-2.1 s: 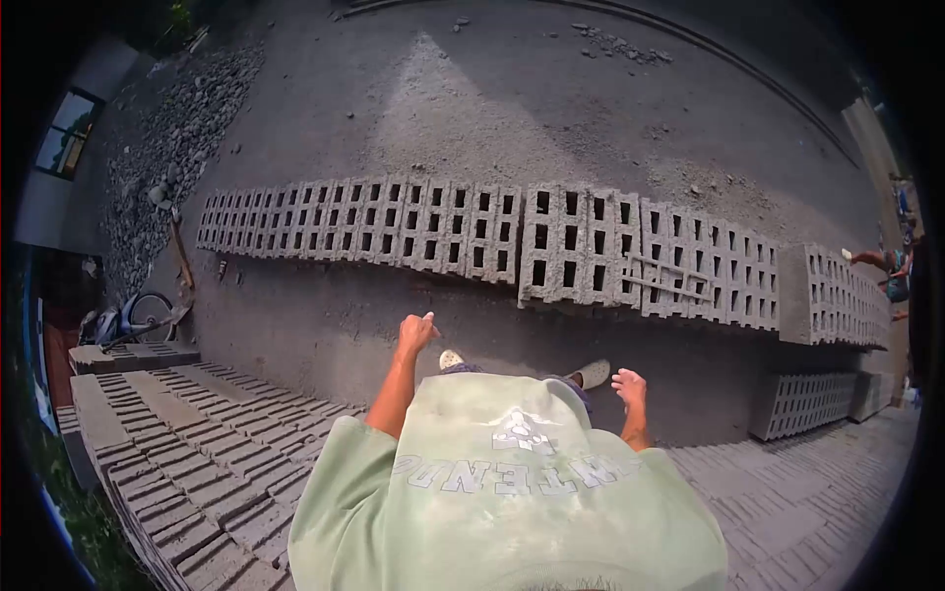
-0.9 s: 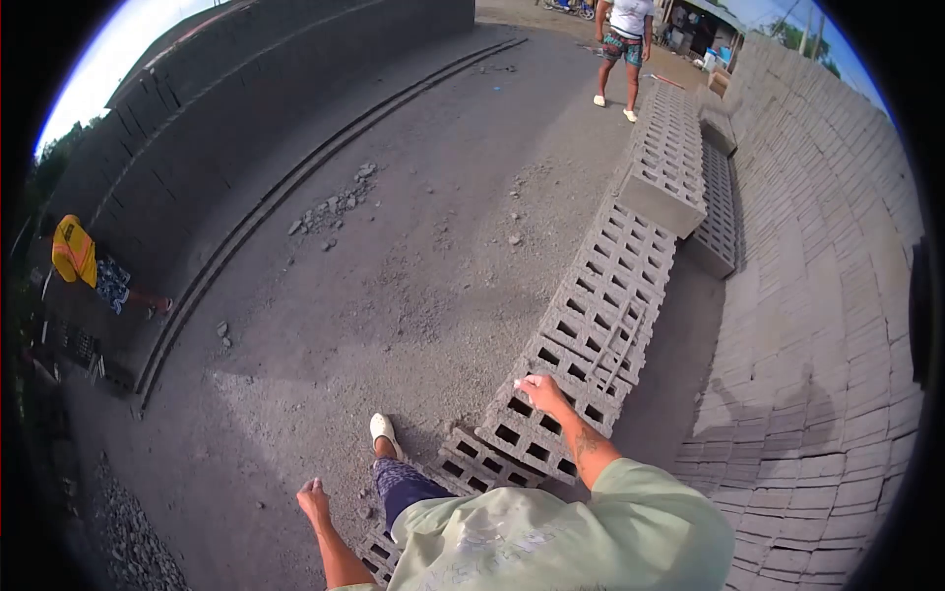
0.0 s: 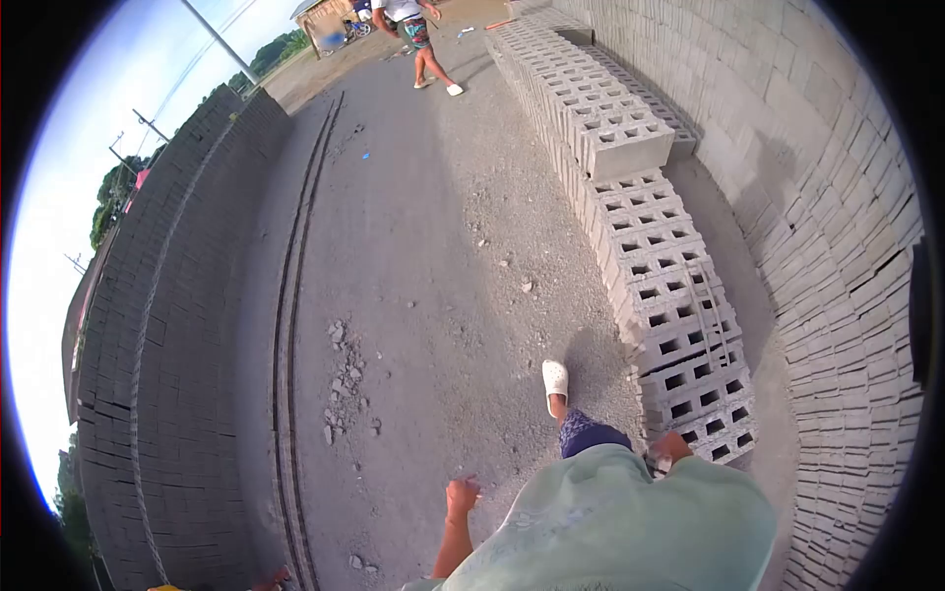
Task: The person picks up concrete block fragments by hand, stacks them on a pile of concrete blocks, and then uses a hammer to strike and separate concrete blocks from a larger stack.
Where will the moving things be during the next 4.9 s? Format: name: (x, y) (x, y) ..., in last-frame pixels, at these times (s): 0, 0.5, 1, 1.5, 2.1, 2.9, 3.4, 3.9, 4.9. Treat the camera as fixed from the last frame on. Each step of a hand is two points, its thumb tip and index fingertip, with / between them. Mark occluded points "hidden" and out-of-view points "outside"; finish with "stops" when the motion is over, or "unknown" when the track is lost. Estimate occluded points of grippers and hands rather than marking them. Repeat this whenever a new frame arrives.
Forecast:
claw hammer with orange handle: (499, 24) (499, 24) (499, 24) (499, 24) (499, 24) (501, 24) (518, 33) (566, 83) (571, 114)
left hand: (481, 485)/(477, 481) (440, 277)/(437, 293) (425, 198)/(423, 201) (453, 104)/(453, 106) (479, 41)/(479, 38) (495, 30)/(495, 32) (514, 33)/(514, 34) (554, 81)/(561, 82) (563, 115)/(558, 119)
right hand: (651, 447)/(653, 446) (557, 216)/(559, 221) (569, 174)/(572, 179) (524, 54)/(527, 55) (531, 48)/(540, 45) (492, 73)/(501, 76) (451, 120)/(450, 128) (407, 163)/(407, 168) (575, 139)/(593, 135)

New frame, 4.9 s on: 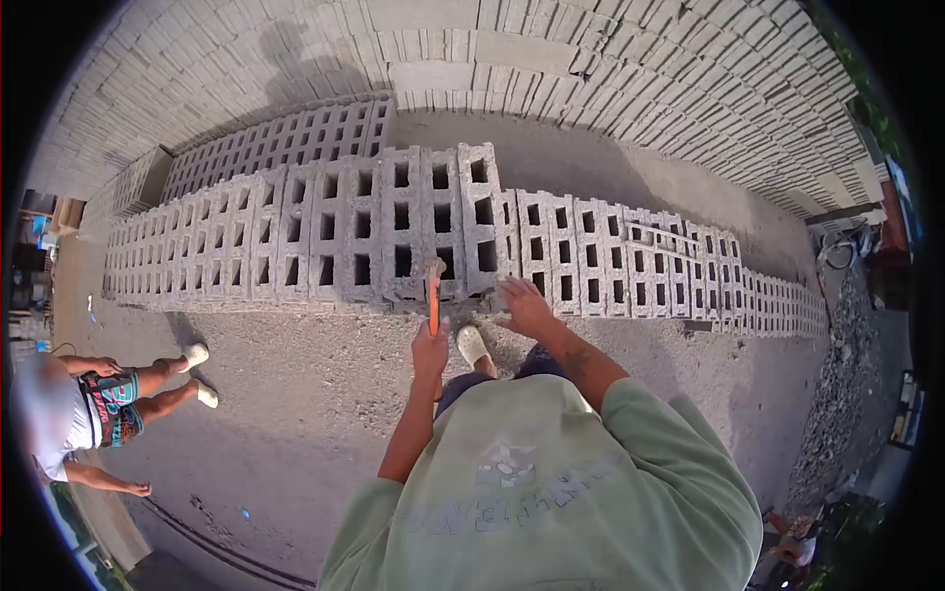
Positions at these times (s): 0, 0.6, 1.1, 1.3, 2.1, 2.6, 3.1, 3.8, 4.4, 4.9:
claw hammer with orange handle: (434, 300) (463, 254) (483, 264) (463, 280) (476, 228) (429, 216) (428, 234) (453, 227) (430, 221) (455, 247)
left hand: (445, 321)/(437, 326) (479, 269)/(468, 278) (487, 258)/(479, 262) (476, 298)/(468, 303) (483, 257)/(472, 261) (457, 227)/(454, 234) (446, 256)/(443, 263) (457, 251)/(449, 245) (443, 242)/(438, 239) (458, 272)/(450, 268)
right hand: (502, 323)/(503, 290) (495, 288)/(493, 276) stops

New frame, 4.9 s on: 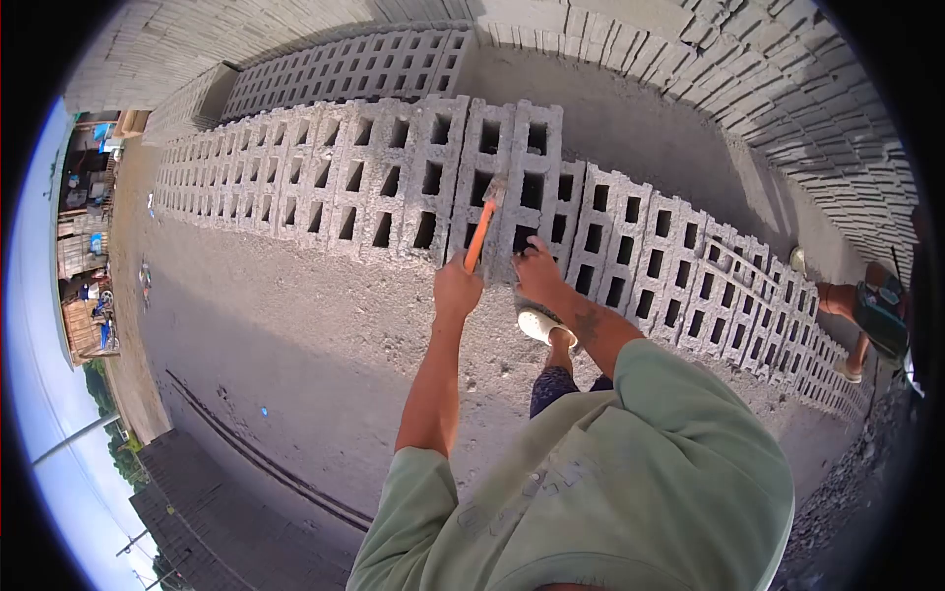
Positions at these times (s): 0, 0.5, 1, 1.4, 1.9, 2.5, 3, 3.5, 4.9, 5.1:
claw hammer with orange handle: (480, 233) (453, 348) (453, 409) (481, 351) (529, 340) (549, 292) (467, 378) (433, 342) hidden hidden
pair of hollow concrete blocks: (508, 189) (502, 194) (498, 227) (495, 232) (488, 257) (480, 275) (467, 286) (446, 236) (306, 159) (306, 159)
left hand: (475, 265)/(469, 256) (483, 356)/(481, 357) (460, 384)/(467, 390) (498, 343)/(500, 349) (541, 333)/(544, 339) (571, 306)/(571, 305) (488, 373)/(495, 372) (446, 342)/(450, 345) (410, 467)/(412, 470) (381, 471)/(382, 473)
right hand: (521, 281)/(519, 266) (519, 284)/(526, 273) (529, 271)/(538, 248) (534, 272)/(538, 251) (514, 281)/(514, 255) (510, 286)/(510, 264) (479, 273)/(481, 245) (431, 278)/(443, 253) (413, 364)/(418, 353) (401, 384)/(409, 372)

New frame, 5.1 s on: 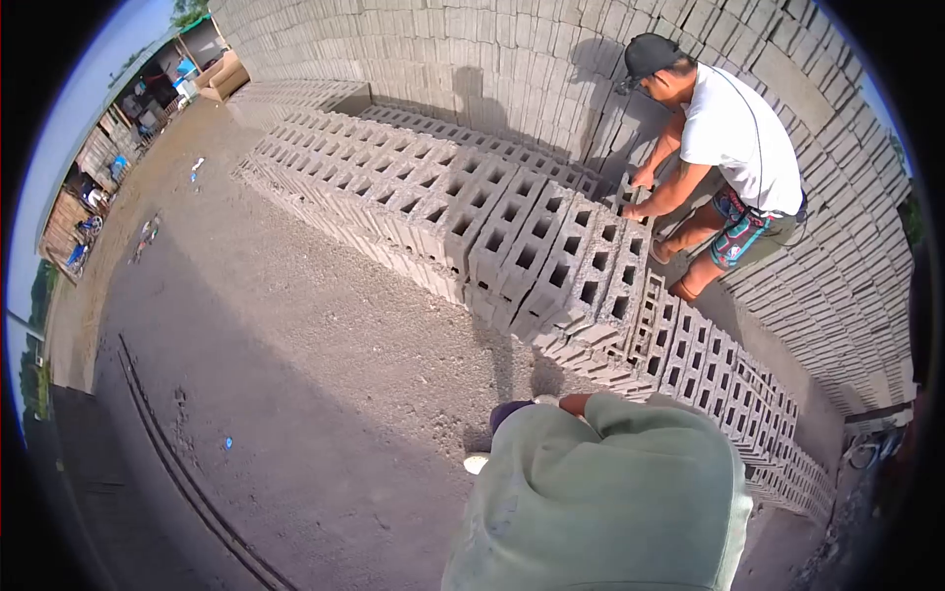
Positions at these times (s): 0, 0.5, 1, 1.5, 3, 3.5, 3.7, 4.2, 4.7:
claw hammer with orange handle: hidden (317, 474) (262, 393) (229, 328) (222, 167) (255, 165) (257, 170) (244, 157) (205, 169)
left hand: (456, 534)/(456, 538) (322, 489)/(322, 492) (262, 419)/(263, 421) (227, 336)/(229, 334) (216, 176)/(218, 174) (245, 174)/(249, 170) (250, 176)/(252, 175) (244, 166)/(243, 169) (203, 178)/(205, 167)
right hand: (558, 420)/(559, 413) (413, 402)/(412, 398) (320, 318)/(325, 318) (307, 316)/(316, 319) (260, 236)/(264, 240) (247, 219)/(252, 224) (227, 292)/(230, 296) (238, 305)/(242, 307) (318, 311)/(322, 314)

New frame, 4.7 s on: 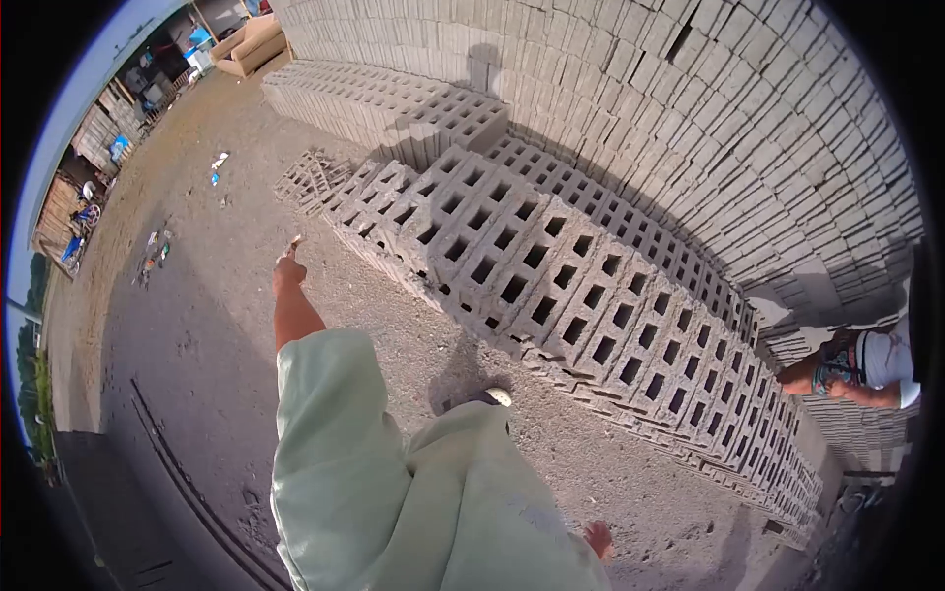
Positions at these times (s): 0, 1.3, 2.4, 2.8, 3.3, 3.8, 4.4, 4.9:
claw hammer with orange handle: (291, 251) (765, 472) (783, 497) (794, 475) (738, 540) (737, 522) (738, 552) (730, 521)
grey hollow concrete block: hidden hidden (787, 449) (782, 449) (783, 462) (776, 475) stops
grey hollow concrete block: hidden hidden (766, 438) (766, 438) (766, 438) (766, 438) (769, 449) (769, 456)
left hand: (292, 274)/(289, 244) (759, 485)/(760, 473) (783, 507)/(777, 509) (795, 486)/(789, 485) (748, 530)/(749, 533) (750, 518)/(749, 519) (749, 535)/(747, 539) (745, 511)/(743, 509)
right hand: (590, 526)/(589, 524) outside (769, 499)/(773, 487) (768, 494)/(769, 488) (775, 487)/(781, 477) (776, 492)/(780, 480) (771, 482)/(776, 473) (773, 483)/(778, 474)

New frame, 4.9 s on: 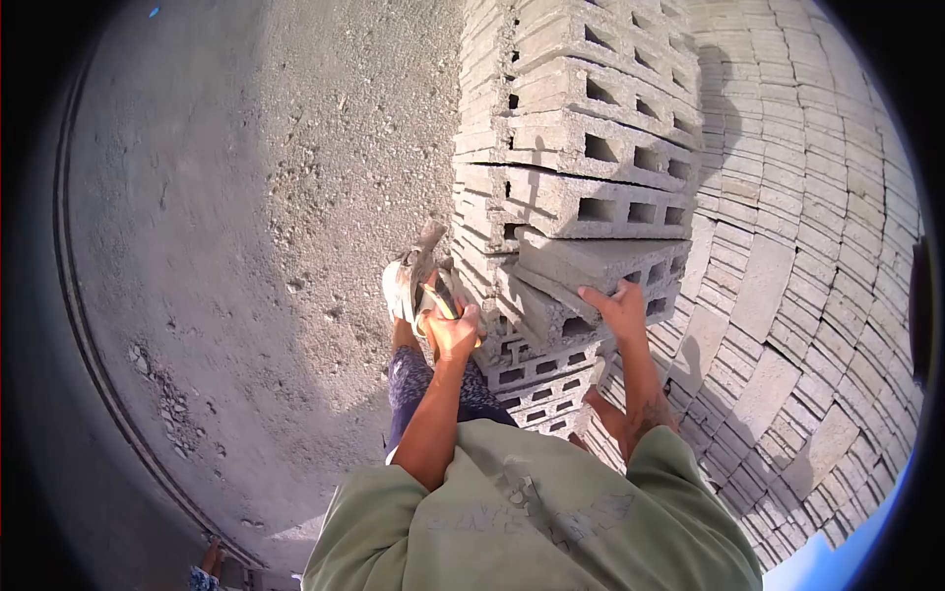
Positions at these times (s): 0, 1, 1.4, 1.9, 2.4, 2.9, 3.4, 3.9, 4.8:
claw hammer with orange handle: (437, 290) (467, 205) (420, 176) (446, 154) (420, 99) (488, 113) outside (468, 52) (487, 18)
grey hollow concrete block: (620, 152) (620, 152) (620, 152) (613, 162) (608, 168) stops
grey hollow concrete block: (623, 100) (623, 100) (623, 100) (623, 100) (623, 100) (621, 114) (602, 122) stops
grey hollow concrete block: (629, 60) (629, 60) (629, 60) (629, 60) (629, 60) (629, 60) (628, 65) (615, 61) (607, 1)
left hand: (477, 306)/(477, 303) (482, 237)/(476, 239) (443, 205)/(432, 213) (472, 168)/(466, 173) (440, 124)/(433, 130) (484, 136)/(471, 134) (454, 2)/(441, 1) (471, 67)/(464, 71) (488, 31)/(478, 38)
right hand: (587, 289)/(603, 297) (594, 222)/(609, 226) (596, 182)/(625, 185) (592, 151)/(613, 165) (585, 80)/(615, 100) (591, 98)/(616, 115) (554, 36)/(582, 52) (594, 43)/(617, 59) outside/(607, 4)

